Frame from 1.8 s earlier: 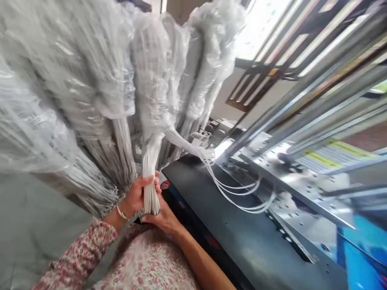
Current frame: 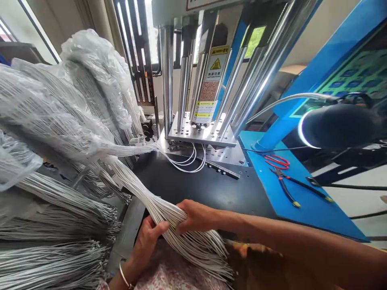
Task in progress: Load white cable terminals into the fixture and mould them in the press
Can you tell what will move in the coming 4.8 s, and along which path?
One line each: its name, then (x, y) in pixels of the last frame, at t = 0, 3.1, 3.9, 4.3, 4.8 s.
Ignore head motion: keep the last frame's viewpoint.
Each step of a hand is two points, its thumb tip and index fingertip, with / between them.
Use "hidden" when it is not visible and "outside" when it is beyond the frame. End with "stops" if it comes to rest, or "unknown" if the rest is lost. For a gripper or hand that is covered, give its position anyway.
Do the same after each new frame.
large bundle of white cables: (158, 209) (128, 211) (222, 176) (193, 160) (218, 158)
right hand: (181, 233)/(180, 224) (165, 229)/(157, 231) (277, 230)/(263, 217) (224, 185)/(224, 180) (231, 239)/(229, 248)

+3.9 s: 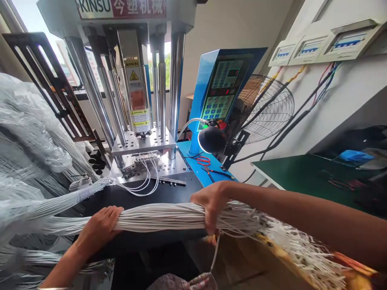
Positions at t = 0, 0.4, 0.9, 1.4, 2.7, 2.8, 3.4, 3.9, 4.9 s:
large bundle of white cables: (154, 217) (137, 199) (157, 190) stops
few white cables with metal terminals: hidden hidden hidden hidden (165, 187) (166, 187) (162, 186) (167, 181) (157, 225)
left hand: (121, 224)/(123, 213) (99, 224)/(100, 213) (176, 281)/(179, 277) (189, 276)/(189, 267) (163, 186)/(161, 193) (163, 186)/(161, 193) (158, 182)/(156, 192) (165, 179)/(163, 188) (168, 201)/(168, 216)
right hand: (213, 235)/(204, 226) (175, 205)/(174, 200) (198, 256)/(200, 267) (208, 260)/(213, 268) (179, 191)/(184, 195) (185, 186)/(188, 191) (183, 189)/(179, 191) (207, 179)/(201, 177) (166, 182)/(160, 190)

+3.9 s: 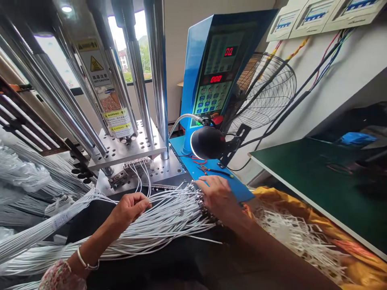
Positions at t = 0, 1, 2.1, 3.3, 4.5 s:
metal fixture bar: (162, 187) (162, 187) (161, 185) (148, 205) (147, 204)
few white cables with metal terminals: (156, 196) (146, 262) (143, 269) (147, 270) (148, 265)
left hand: (152, 199)/(151, 208) (158, 224)/(160, 239) (148, 213)/(153, 218) (157, 214)/(153, 227) (153, 213)/(152, 228)
right hand: (203, 187)/(196, 184) (154, 200)/(149, 210) (173, 193)/(173, 196) (154, 208)/(161, 217) (155, 208)/(162, 217)

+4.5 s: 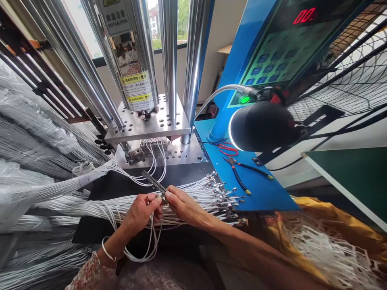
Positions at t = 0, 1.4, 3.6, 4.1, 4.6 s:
metal fixture bar: (157, 185) (169, 185) (181, 191) stops
few white cables with metal terminals: (151, 240) (155, 234) (169, 203) stops
left hand: (163, 196)/(160, 209) (146, 185)/(147, 187) (153, 149)/(158, 159) (156, 154)/(160, 160) (155, 159)/(159, 159)
right hand: (166, 192)/(172, 202) (172, 197)/(168, 190) (171, 162)/(177, 169) unknown

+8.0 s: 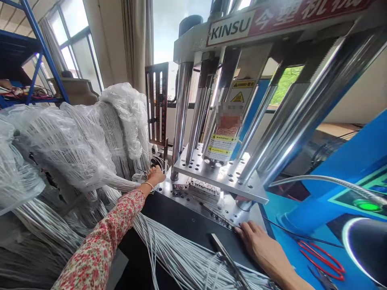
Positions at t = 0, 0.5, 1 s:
right hand: (237, 228)/(242, 234) (238, 226)/(242, 233) (244, 242)/(245, 251)

